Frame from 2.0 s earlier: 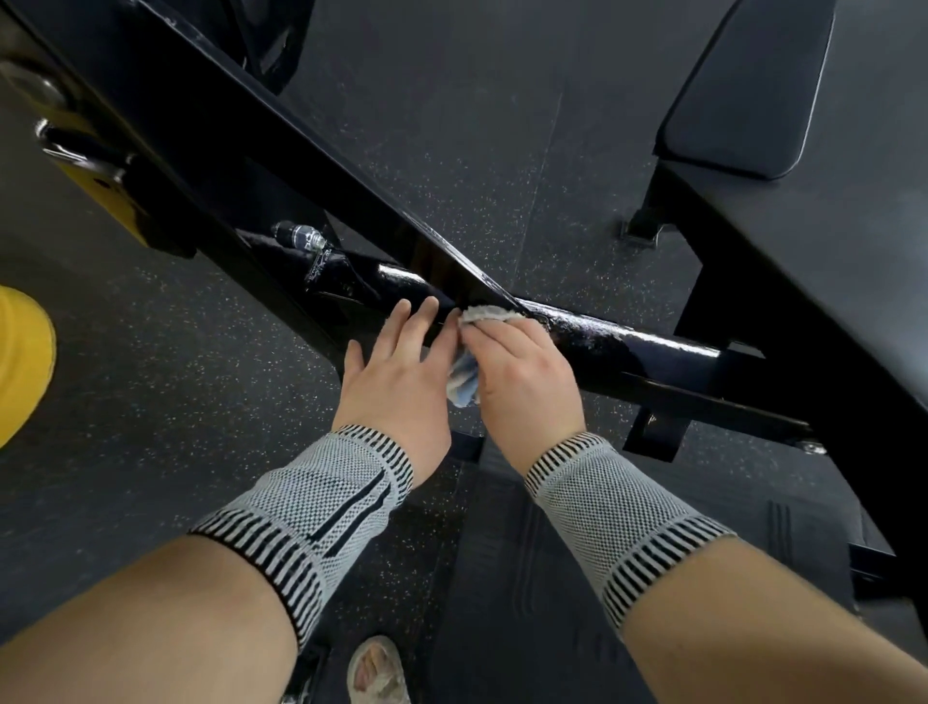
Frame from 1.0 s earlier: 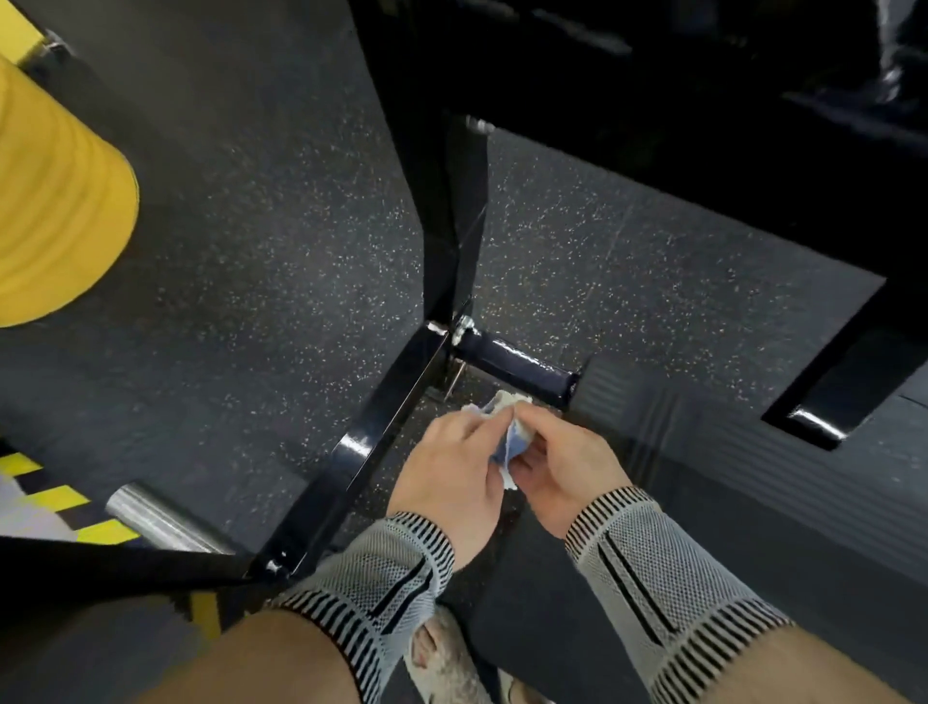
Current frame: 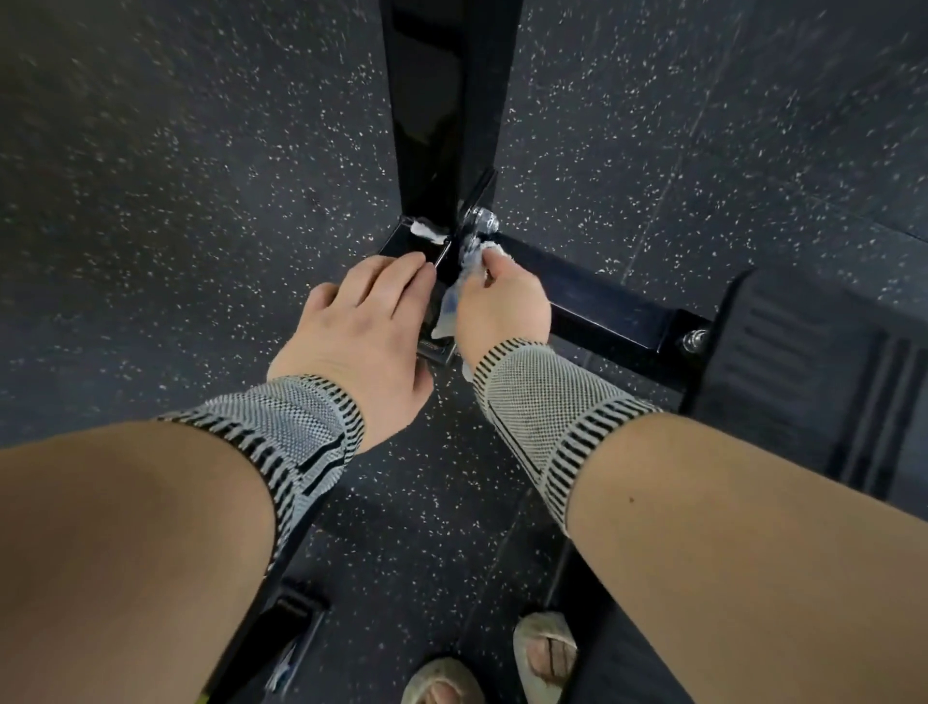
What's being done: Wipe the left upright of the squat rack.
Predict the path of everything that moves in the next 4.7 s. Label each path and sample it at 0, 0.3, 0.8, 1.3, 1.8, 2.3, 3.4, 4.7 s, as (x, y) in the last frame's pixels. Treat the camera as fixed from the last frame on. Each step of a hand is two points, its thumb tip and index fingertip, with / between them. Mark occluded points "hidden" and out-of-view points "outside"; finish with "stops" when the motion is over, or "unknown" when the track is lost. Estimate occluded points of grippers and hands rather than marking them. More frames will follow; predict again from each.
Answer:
blue and white cleaning cloth: (458, 295) (462, 275) (450, 294) (444, 309) (450, 298) (454, 296) (451, 323) (449, 313)
right hand: (482, 260)/(472, 248) (466, 276)/(468, 235) (472, 270)/(471, 237) (452, 295)/(441, 289) (477, 238)/(474, 233) (472, 269)/(467, 257) (477, 283)/(477, 236) (484, 238)/(478, 239)

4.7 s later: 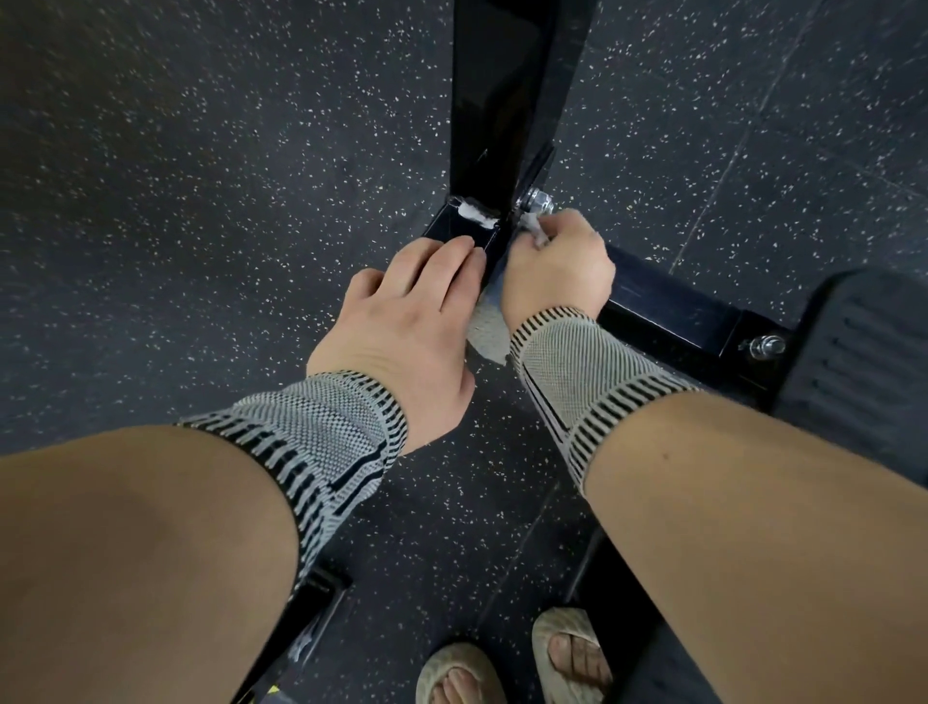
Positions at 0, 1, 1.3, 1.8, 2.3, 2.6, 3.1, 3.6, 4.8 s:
blue and white cleaning cloth: (493, 302) (516, 297) (505, 266) (506, 329) (503, 347) (508, 277) (504, 356) (513, 258) (502, 263)
left hand: (476, 353)/(477, 235) (472, 354)/(472, 235) (469, 355)/(470, 237) (475, 352)/(474, 236) (475, 351)/(476, 233) (469, 357)/(473, 239) (471, 352)/(475, 234) (470, 344)/(458, 230) (479, 331)/(452, 208)
right hand: (537, 222)/(529, 222) (555, 242)/(569, 250) (504, 277)/(525, 223) (513, 310)/(507, 295) (509, 322)/(517, 320) (529, 222)/(524, 228) (506, 332)/(509, 306) (529, 256)/(516, 207) (527, 280)/(467, 187)

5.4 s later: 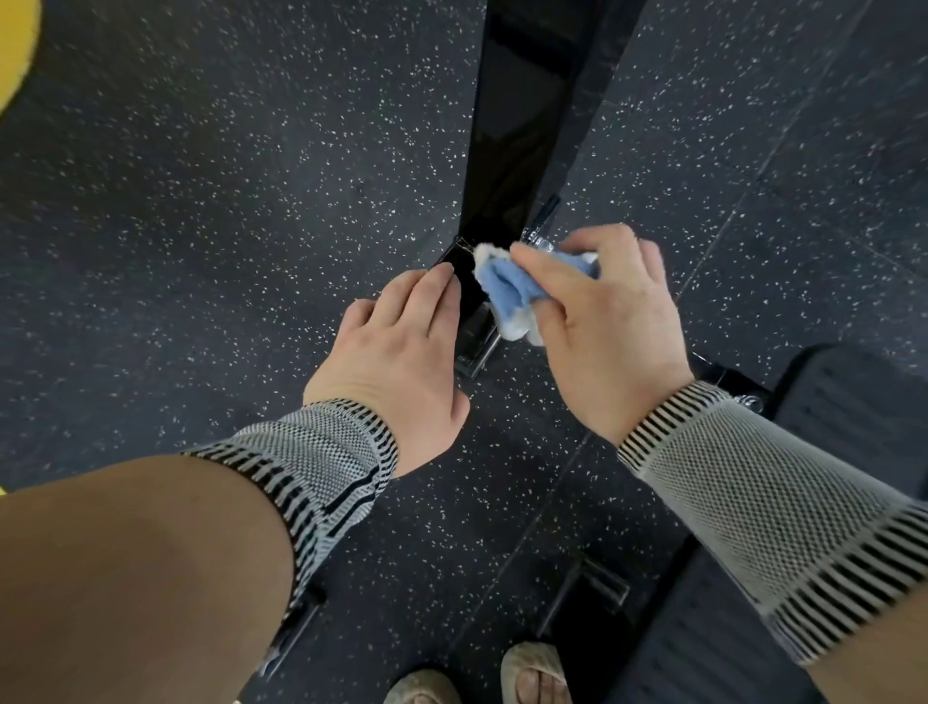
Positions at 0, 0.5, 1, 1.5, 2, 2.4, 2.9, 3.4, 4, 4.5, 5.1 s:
blue and white cleaning cloth: (510, 287) (453, 264) (482, 293) (516, 328) (466, 294) (485, 317) (514, 453) outside outside outside outside
left hand: (475, 371)/(460, 251) (474, 372)/(457, 257) (472, 372)/(458, 258) (474, 375)/(457, 255) (467, 374)/(455, 270) (465, 373)/(459, 263) (443, 448)/(455, 353) outside outside outside outside
right hand: (537, 291)/(519, 237) (481, 290)/(450, 214) (508, 312)/(470, 236) (551, 322)/(525, 274) (479, 301)/(452, 264) (512, 317)/(476, 256) (538, 456)/(531, 435) outside/(252, 629) outside outside outside

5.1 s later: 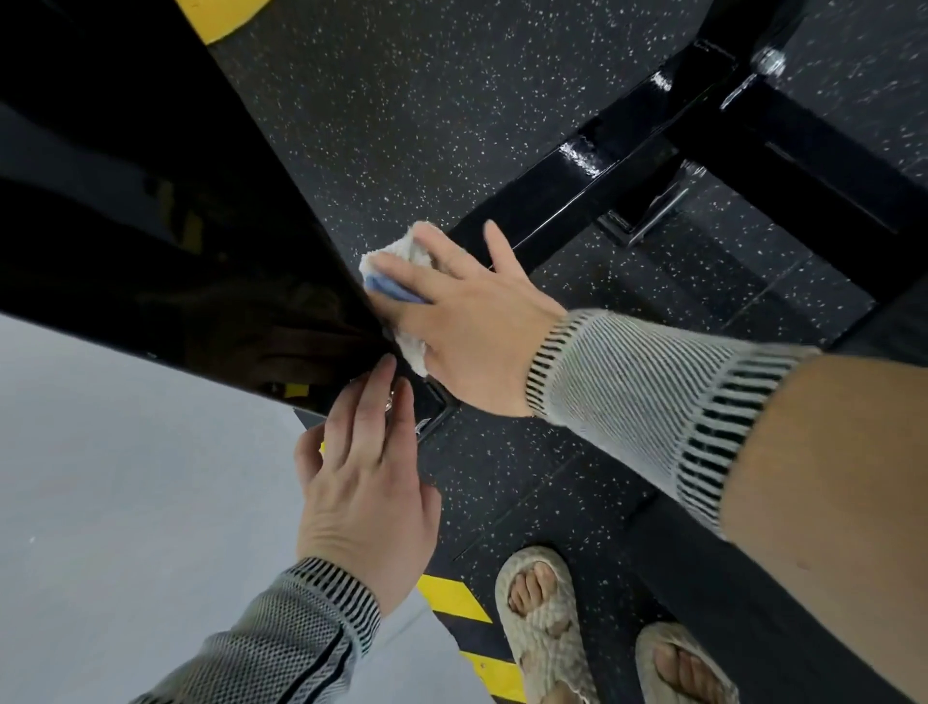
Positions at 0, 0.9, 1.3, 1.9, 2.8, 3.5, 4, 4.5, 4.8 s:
blue and white cleaning cloth: (397, 290) (401, 299) (388, 291) (581, 409) hidden hidden (685, 89) (619, 236) (616, 106)
left hand: (414, 494)/(392, 401) (417, 492)/(394, 399) (416, 509)/(393, 415) (528, 563)/(526, 410) unknown
right hand: (417, 333)/(364, 279) (434, 342)/(366, 290) (411, 317)/(363, 247) (622, 451)/(541, 339) unknown

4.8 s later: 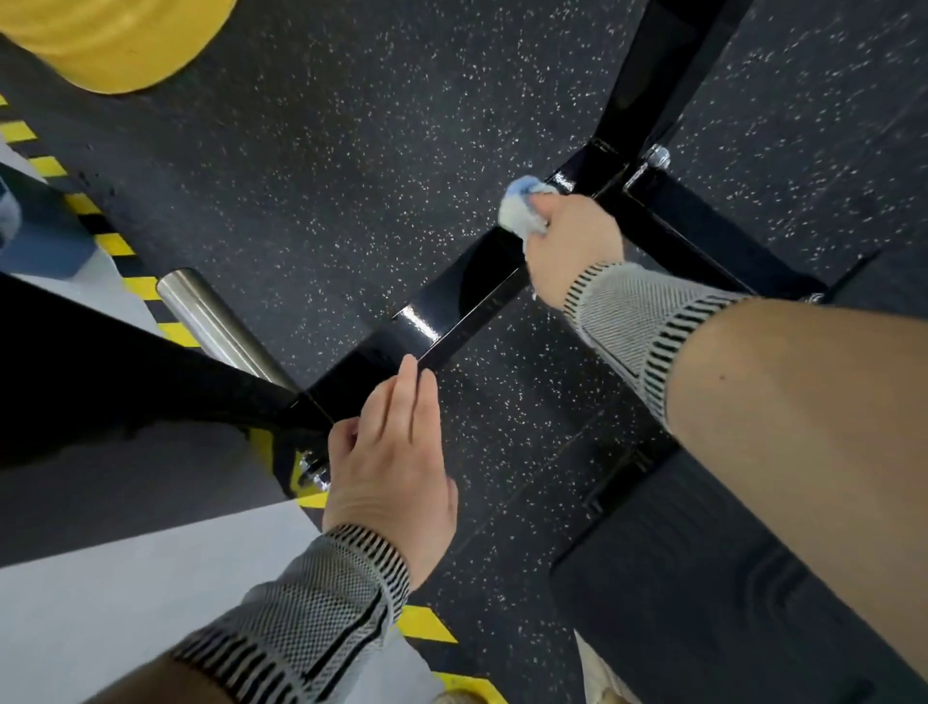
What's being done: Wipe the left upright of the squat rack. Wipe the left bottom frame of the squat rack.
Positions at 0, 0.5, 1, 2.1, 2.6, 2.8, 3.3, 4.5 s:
blue and white cleaning cloth: (523, 209) (501, 444) hidden hidden hidden hidden hidden hidden
left hand: (453, 461)/(420, 361) (426, 534)/(421, 451) unknown
right hand: (544, 243)/(523, 221) (522, 429)/(498, 439) unknown

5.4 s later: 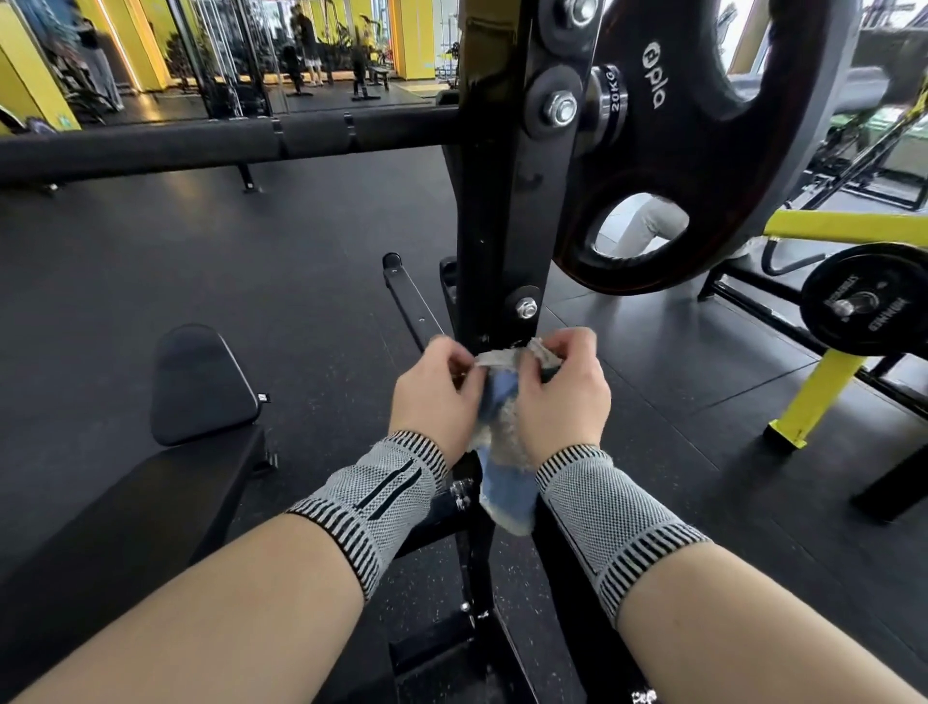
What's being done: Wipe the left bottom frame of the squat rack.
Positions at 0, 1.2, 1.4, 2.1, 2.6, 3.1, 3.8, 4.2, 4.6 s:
blue and white cleaning cloth: (503, 431) (515, 426) (525, 421) (504, 428) (494, 463) (510, 444) (441, 419) (375, 643) (362, 681)
left hand: (478, 363)/(473, 363) (498, 435)/(500, 374) (524, 432)/(512, 357) (483, 430)/(493, 358) (489, 446)/(484, 382) (486, 436)/(488, 355) (441, 467)/(448, 454) (382, 549)/(388, 582) (376, 626)/(364, 672)
right hand: (531, 347)/(546, 346) (555, 353)/(527, 346) (556, 357)/(535, 342) (531, 352)/(523, 342) (474, 395)/(462, 394) (504, 375)/(508, 359) (456, 439)/(437, 427) (385, 602)/(374, 577) (392, 636)/(385, 632)

